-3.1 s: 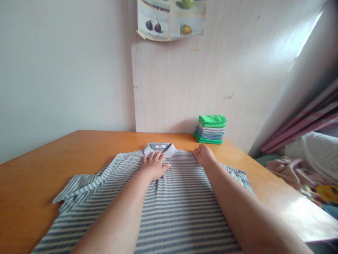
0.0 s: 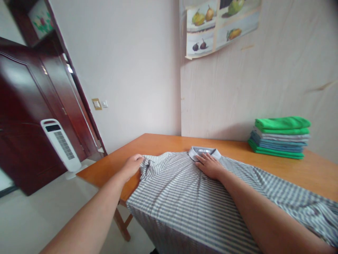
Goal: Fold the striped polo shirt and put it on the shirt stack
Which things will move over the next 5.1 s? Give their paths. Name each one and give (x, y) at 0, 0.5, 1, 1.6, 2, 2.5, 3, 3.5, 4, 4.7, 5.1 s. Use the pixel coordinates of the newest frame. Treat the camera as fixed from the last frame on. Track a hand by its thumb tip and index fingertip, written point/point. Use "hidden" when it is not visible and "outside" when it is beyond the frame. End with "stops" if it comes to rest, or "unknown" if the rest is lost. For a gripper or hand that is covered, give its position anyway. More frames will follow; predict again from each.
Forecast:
grey striped polo shirt: (195, 206) (196, 207) (198, 206) (197, 205) (195, 204) (198, 205) (198, 205) (199, 204) (200, 204) stops
left hand: (145, 158)/(145, 162) (138, 153)/(135, 159) (134, 160)/(134, 152) (154, 165)/(152, 161) (167, 158)/(166, 157) (178, 156)/(177, 155) (185, 154)/(185, 155) (187, 154)/(188, 154) (189, 156)/(190, 153) (187, 156)/(187, 153) (189, 156)/(186, 151)

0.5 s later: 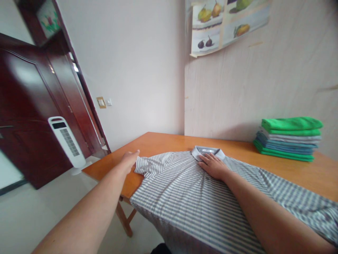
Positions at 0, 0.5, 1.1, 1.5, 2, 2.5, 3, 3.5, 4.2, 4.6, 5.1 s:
grey striped polo shirt: (199, 206) (201, 206) (199, 205) (197, 204) (200, 204) (200, 204) (202, 203) stops
left hand: (141, 151)/(138, 157) (137, 158)/(137, 150) (157, 163)/(154, 159) (170, 156)/(169, 155) (180, 155)/(179, 154) (188, 153)/(188, 154) (190, 153)/(191, 153) (191, 155)/(193, 152) (189, 155)/(190, 152) (192, 155)/(189, 151) (190, 154)/(183, 150)

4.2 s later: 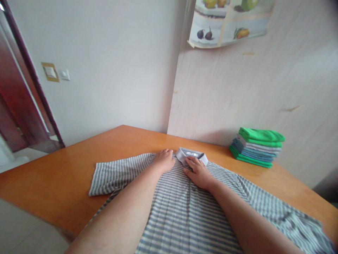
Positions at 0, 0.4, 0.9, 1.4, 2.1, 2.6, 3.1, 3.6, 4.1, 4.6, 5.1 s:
grey striped polo shirt: (185, 216) (185, 215) (184, 213) (183, 213) (183, 217) (183, 217) (181, 215) (182, 216) (181, 196) (180, 182) (179, 179)
left hand: (172, 158)/(173, 155) (175, 159)/(172, 153) (174, 158)/(165, 151) (168, 156)/(159, 149) (177, 161)/(170, 153) (182, 164)/(177, 155) (181, 163)/(176, 154) (169, 167)/(160, 157) unknown
right hand: (185, 170)/(183, 160) (184, 170)/(184, 162) (184, 171)/(184, 161) (183, 170)/(183, 161) (183, 170)/(183, 160) (197, 164)/(197, 162) (196, 164)/(196, 161) (194, 171)/(199, 163) unknown

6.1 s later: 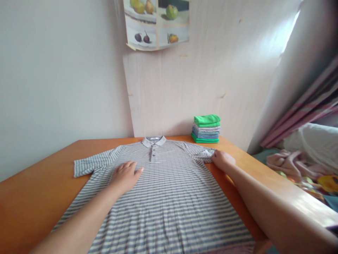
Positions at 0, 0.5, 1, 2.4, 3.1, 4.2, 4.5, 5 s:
grey striped polo shirt: (157, 181) (158, 184) (156, 188) (153, 194) (153, 194) (153, 194) (153, 194) (151, 198)
left hand: (141, 169)/(137, 164) (136, 172)/(130, 169) (115, 181)/(111, 178) (104, 212)/(103, 190) (103, 211)/(102, 190) (114, 213)/(112, 191) (94, 210)/(94, 190) outside
right hand: (214, 156)/(214, 158) (189, 171)/(188, 167) (189, 177)/(190, 168) (200, 200)/(198, 183) (201, 204)/(200, 185) (202, 204)/(199, 186) (224, 201)/(217, 189) outside/(243, 253)

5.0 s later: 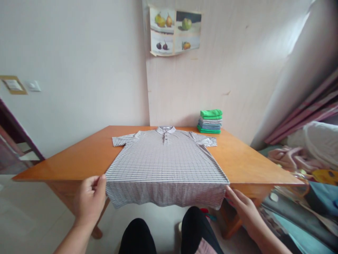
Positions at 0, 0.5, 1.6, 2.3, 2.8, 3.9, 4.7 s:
left hand: (105, 177)/(103, 181) (127, 175)/(126, 176) (141, 165)/(135, 157) (140, 165)/(134, 157) (140, 165)/(134, 157) (141, 162)/(139, 159) (169, 151)/(169, 150)
right hand: (227, 190)/(222, 194) (227, 200)/(225, 200) (196, 167)/(199, 160) (196, 167)/(199, 159) (196, 167)/(198, 159) (201, 164)/(200, 160) (177, 140)/(176, 142)

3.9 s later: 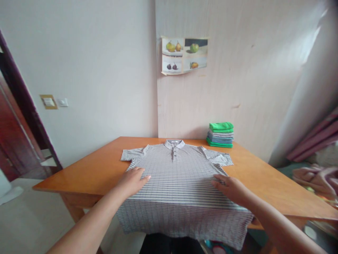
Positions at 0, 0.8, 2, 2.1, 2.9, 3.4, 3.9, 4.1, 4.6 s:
left hand: (149, 177)/(147, 173) (178, 165)/(177, 164) stops
right hand: (213, 182)/(212, 177) (186, 153)/(185, 156) (177, 150)/(174, 149) (176, 150)/(174, 149) (177, 149)/(174, 149) (178, 151)/(174, 149) (179, 149)/(175, 148) (178, 150)/(175, 148) (171, 150)/(170, 147)

